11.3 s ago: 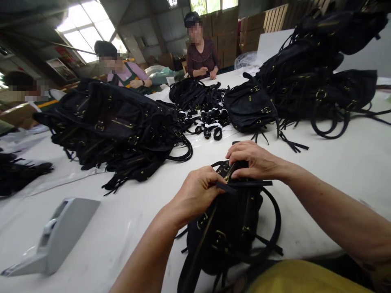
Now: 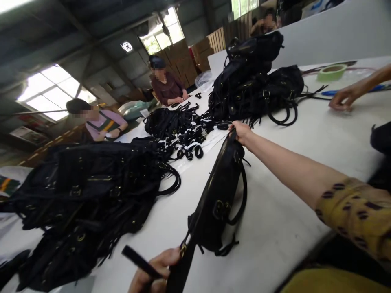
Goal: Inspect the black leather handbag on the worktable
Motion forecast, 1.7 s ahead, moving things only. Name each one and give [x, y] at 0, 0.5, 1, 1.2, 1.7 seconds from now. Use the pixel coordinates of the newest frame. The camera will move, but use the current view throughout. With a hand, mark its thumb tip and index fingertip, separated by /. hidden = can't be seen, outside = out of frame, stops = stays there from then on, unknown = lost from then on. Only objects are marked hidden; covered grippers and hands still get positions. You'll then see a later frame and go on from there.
black leather handbag: hidden hidden [216, 229] [222, 246] [208, 278]

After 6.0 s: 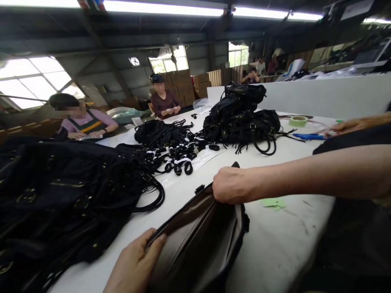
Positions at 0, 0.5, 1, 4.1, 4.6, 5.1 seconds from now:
black leather handbag: [199, 240] [198, 203] [198, 222] hidden [188, 273] [189, 266]
small green paper tag: hidden hidden hidden [269, 198] [186, 247] hidden
right hand: [226, 192]/[231, 196] [202, 231]/[196, 220] [230, 242]/[232, 243] [271, 197]/[273, 195] [199, 229]/[196, 239] [210, 217]/[196, 194]

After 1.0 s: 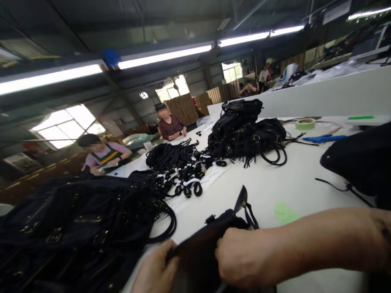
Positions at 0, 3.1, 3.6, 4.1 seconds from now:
black leather handbag: [208, 254] hidden outside outside
small green paper tag: hidden [288, 215] [195, 288] hidden
right hand: [245, 279]/[247, 280] [289, 214]/[291, 211] [208, 263]/[205, 277] [220, 246]/[203, 219]

